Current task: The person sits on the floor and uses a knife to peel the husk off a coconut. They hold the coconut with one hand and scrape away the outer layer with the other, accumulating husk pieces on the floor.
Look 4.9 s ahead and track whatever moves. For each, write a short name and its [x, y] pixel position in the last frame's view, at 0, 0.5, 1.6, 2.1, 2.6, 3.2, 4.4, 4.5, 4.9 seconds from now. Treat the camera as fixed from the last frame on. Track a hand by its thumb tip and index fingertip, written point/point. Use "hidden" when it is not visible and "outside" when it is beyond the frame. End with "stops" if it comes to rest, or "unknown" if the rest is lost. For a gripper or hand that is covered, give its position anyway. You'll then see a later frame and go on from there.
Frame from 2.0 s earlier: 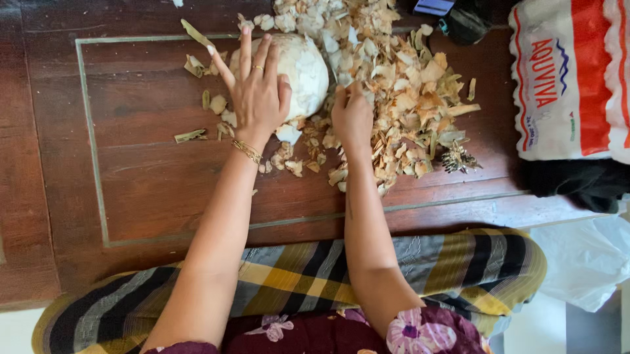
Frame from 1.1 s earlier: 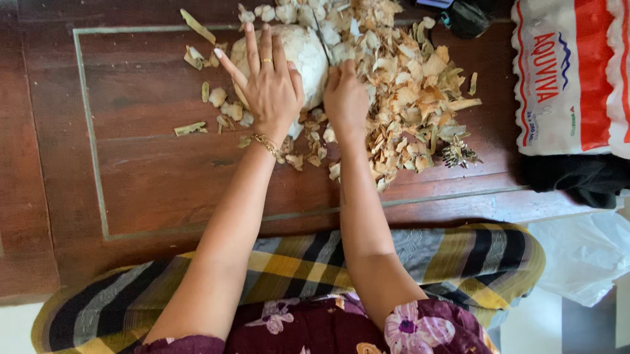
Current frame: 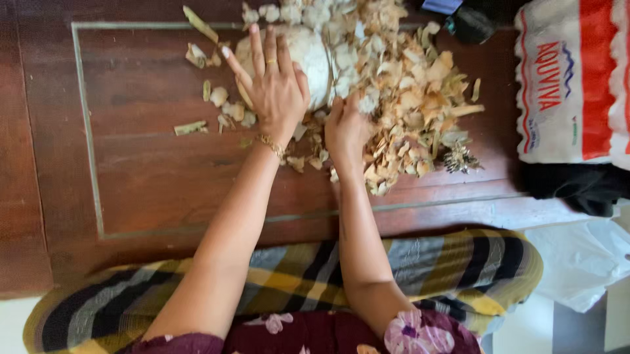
dark-bladed knife: [332, 75] [332, 71] [333, 65] [340, 75] [332, 64] [331, 53] [330, 67] [331, 63] [334, 70]
left hand: [293, 62]/[278, 36] [296, 59]/[277, 33] [292, 59]/[275, 33] [294, 64]/[283, 37] [293, 63]/[282, 39] [293, 63]/[282, 37] [282, 54]/[287, 34] stops
right hand: [342, 100]/[351, 92] [335, 90]/[342, 91] [337, 82]/[336, 92] [349, 96]/[348, 104] [342, 85]/[344, 92] [341, 73]/[342, 80] [340, 92]/[338, 101] [339, 86]/[338, 93] [340, 87]/[339, 94]

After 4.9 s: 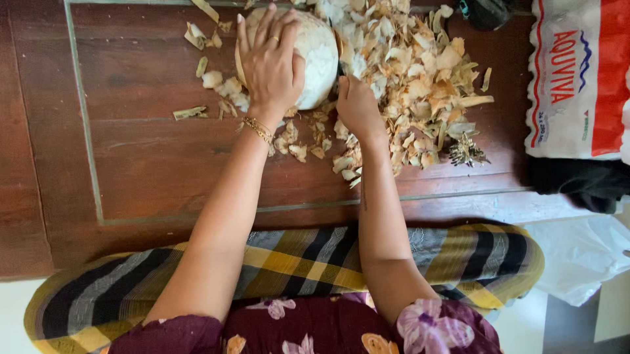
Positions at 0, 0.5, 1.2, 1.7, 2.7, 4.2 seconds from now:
dark-bladed knife: [340, 61] [347, 58] [334, 43] [332, 50] [336, 67] [330, 45]
left hand: [291, 47]/[297, 23] [288, 55]/[286, 29] [288, 51]/[294, 27] [287, 47]/[293, 27] [287, 49]/[289, 25] [301, 57]/[291, 32]
right hand: [345, 79]/[344, 86] [353, 81]/[346, 98] [349, 71]/[345, 77] [345, 70]/[345, 73] [341, 80]/[349, 82] [346, 72]/[342, 72]

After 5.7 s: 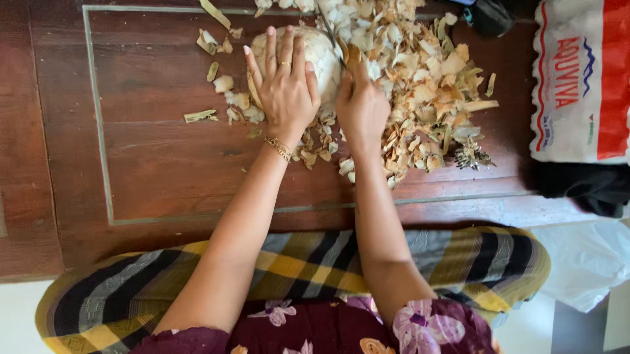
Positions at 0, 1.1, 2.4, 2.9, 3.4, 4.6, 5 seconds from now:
dark-bladed knife: [335, 43] [340, 68] [340, 63] [337, 62] [343, 64] [340, 55] [328, 53]
left hand: [307, 64]/[299, 38] [304, 66]/[295, 39] [305, 63]/[289, 37] stops
right hand: [349, 72]/[352, 69] [350, 97]/[351, 98] [346, 87]/[351, 86] [346, 84]/[350, 82] [353, 94]/[357, 89] [351, 73]/[352, 70] [335, 81]/[340, 81]

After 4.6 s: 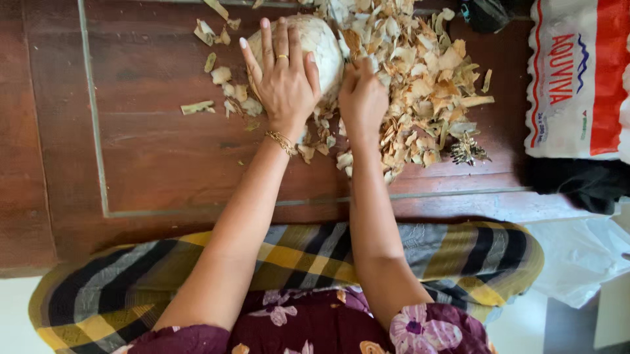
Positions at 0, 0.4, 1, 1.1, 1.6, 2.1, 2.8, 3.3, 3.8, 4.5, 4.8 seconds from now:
pale peeled coconut: [294, 62] [290, 63] [293, 61] [293, 62] [294, 63] [293, 63] [284, 64] [280, 63] stops
dark-bladed knife: [344, 47] [332, 45] [340, 67] [340, 68] [342, 46] [346, 66] [317, 60] [322, 49] [331, 56] [334, 50] [335, 76]
right hand: [354, 66]/[355, 64] [338, 74]/[343, 74] [345, 82]/[350, 84] [345, 82]/[349, 84] [349, 71]/[351, 73] [347, 80]/[349, 81] [329, 92]/[331, 94] [330, 73]/[336, 75] [340, 82]/[340, 83] [340, 73]/[343, 74] [339, 92]/[347, 83]

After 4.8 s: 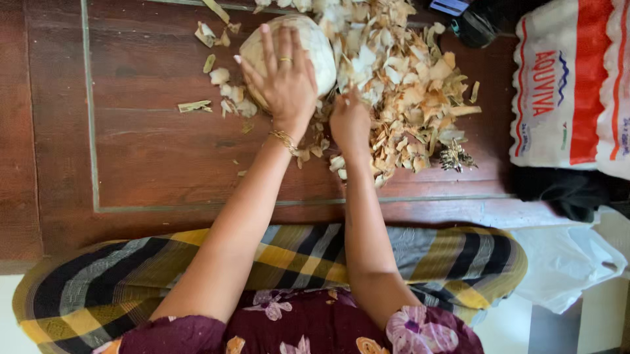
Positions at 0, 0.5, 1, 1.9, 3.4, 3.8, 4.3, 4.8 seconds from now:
dark-bladed knife: [338, 79] [352, 71] [317, 50] [321, 28] [326, 56] [341, 50] [332, 57] [331, 50]
left hand: [309, 50]/[291, 26] [303, 62]/[306, 42] [299, 55]/[289, 30] [300, 59]/[291, 32] [302, 50]/[301, 17] [305, 57]/[301, 32] stops
right hand: [341, 94]/[349, 86] [353, 90]/[351, 93] [336, 80]/[338, 85] [339, 52]/[343, 61] [343, 87]/[342, 91] [354, 77]/[355, 79] [343, 80]/[346, 84] [343, 70]/[347, 74]

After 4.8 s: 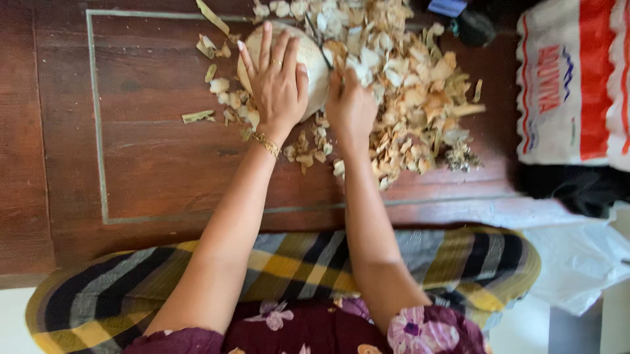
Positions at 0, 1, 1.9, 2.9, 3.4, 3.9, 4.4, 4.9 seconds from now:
dark-bladed knife: [324, 53] [328, 53] [350, 60] [337, 54] [337, 65] [333, 67] [335, 65] [334, 58]
right hand: [336, 72]/[341, 76] [338, 71]/[340, 72] [354, 71]/[353, 78] [349, 81]/[348, 85] [346, 82]/[347, 85] [339, 83]/[343, 85] [342, 92]/[342, 96] [343, 85]/[343, 88]

